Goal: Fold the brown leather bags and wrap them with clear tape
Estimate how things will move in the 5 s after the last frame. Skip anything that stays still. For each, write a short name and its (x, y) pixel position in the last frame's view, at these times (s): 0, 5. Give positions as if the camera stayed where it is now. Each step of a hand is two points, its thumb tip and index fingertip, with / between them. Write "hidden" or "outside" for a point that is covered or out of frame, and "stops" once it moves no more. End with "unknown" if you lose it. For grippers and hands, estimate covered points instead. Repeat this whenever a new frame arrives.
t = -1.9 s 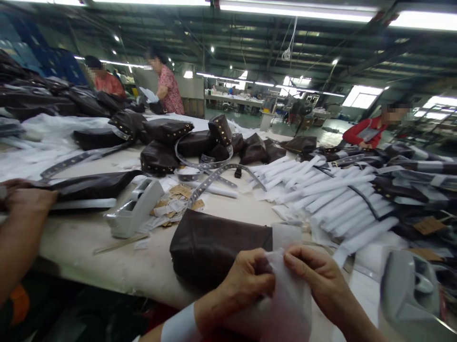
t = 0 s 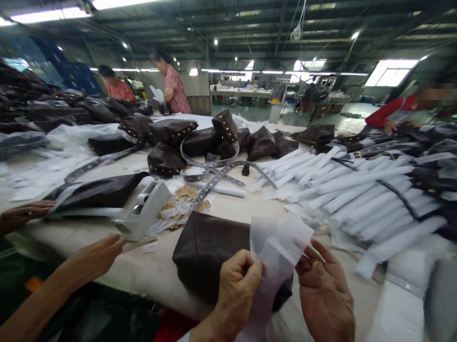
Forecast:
translucent wrapping strip: (282, 261) (230, 199)
left hand: (262, 260)/(258, 277) (243, 209)/(249, 213)

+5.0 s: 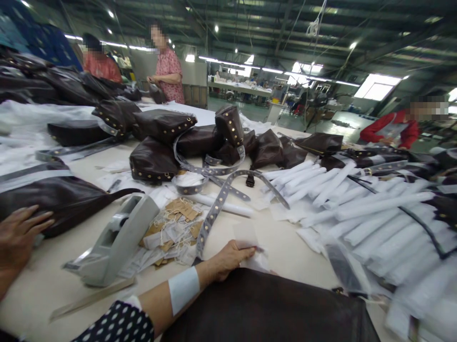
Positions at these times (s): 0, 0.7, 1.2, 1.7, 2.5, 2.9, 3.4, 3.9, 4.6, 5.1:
brown leather bag with studded strap: (275, 312) (275, 312) (275, 312) (275, 312) (275, 312) outside outside outside (305, 315) (293, 329)
translucent wrapping strip: (250, 249) (252, 247) (264, 240) (272, 237) (295, 251) (306, 323) hidden hidden outside outside
translucent wrapping strip: hidden hidden hidden hidden (243, 230) (247, 294) hidden hidden hidden hidden
left hand: (260, 252)/(263, 251) (259, 246)/(263, 248) (261, 242)/(264, 240) (270, 241)/(268, 240) (245, 222)/(236, 213) outside outside/(268, 333) unknown

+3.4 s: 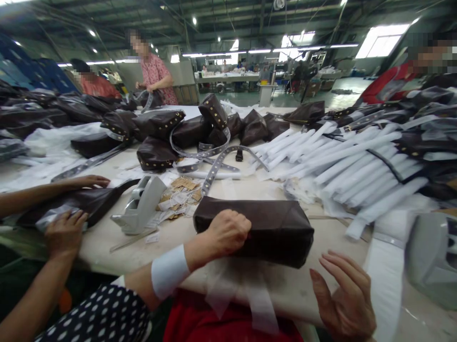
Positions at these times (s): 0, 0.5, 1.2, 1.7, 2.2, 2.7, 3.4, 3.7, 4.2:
brown leather bag with studded strap: (256, 231) (254, 219) (251, 202) (245, 211) (239, 227) (238, 228) (240, 228) (241, 228) (239, 233)
translucent wrapping strip: (223, 290) (223, 290) (235, 262) (254, 278) stops
right hand: (309, 269)/(315, 256) (260, 255)/(252, 246) (234, 237)/(231, 226) (258, 245)/(252, 231) (278, 270)/(272, 256) (271, 248)/(258, 232) (265, 244)/(255, 247) (277, 249)/(263, 249) (270, 246)/(258, 252)

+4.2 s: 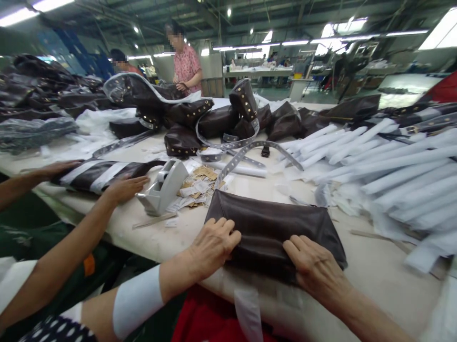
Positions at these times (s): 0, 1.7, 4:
brown leather bag with studded strap: (271, 236) (257, 228) (273, 236)
white rolled paper stick: (436, 245) outside (201, 244)
left hand: (234, 246)/(233, 245) (258, 269)/(278, 259) (259, 261)/(282, 258)
right hand: (306, 259)/(290, 262) (450, 248)/(438, 248) (313, 284)/(302, 254)

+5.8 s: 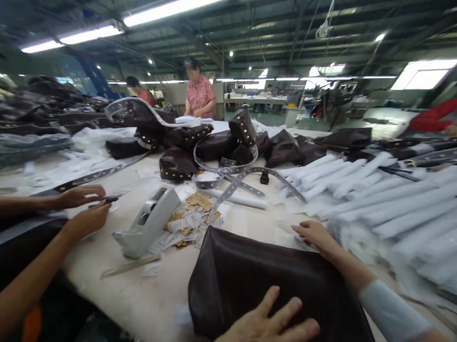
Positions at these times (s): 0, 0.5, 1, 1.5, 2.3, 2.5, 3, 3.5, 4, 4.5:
brown leather bag with studded strap: (275, 290) (273, 288) (271, 287) (272, 300) (270, 292) (268, 292) (272, 300) stops
translucent wrapping strip: (289, 230) (288, 224) (287, 219) (340, 238) (322, 324) (323, 336) (325, 337) (322, 333) (319, 325) (319, 318)

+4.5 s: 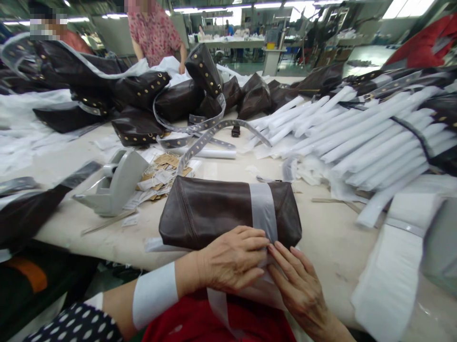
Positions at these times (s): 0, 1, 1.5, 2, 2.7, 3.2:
translucent wrapping strip: (264, 219) (264, 218) (261, 207) (260, 203) (261, 205) (262, 207)
left hand: (264, 271)/(265, 260) (260, 252)/(272, 244) (265, 252)/(272, 238) (259, 241)/(267, 239) (256, 250)/(268, 242) (261, 250)/(270, 240)
right hand: (282, 275)/(267, 268) (291, 287)/(270, 280) (279, 237)/(269, 240) (275, 231)/(265, 234) (268, 221)/(267, 232) (268, 221)/(268, 233)

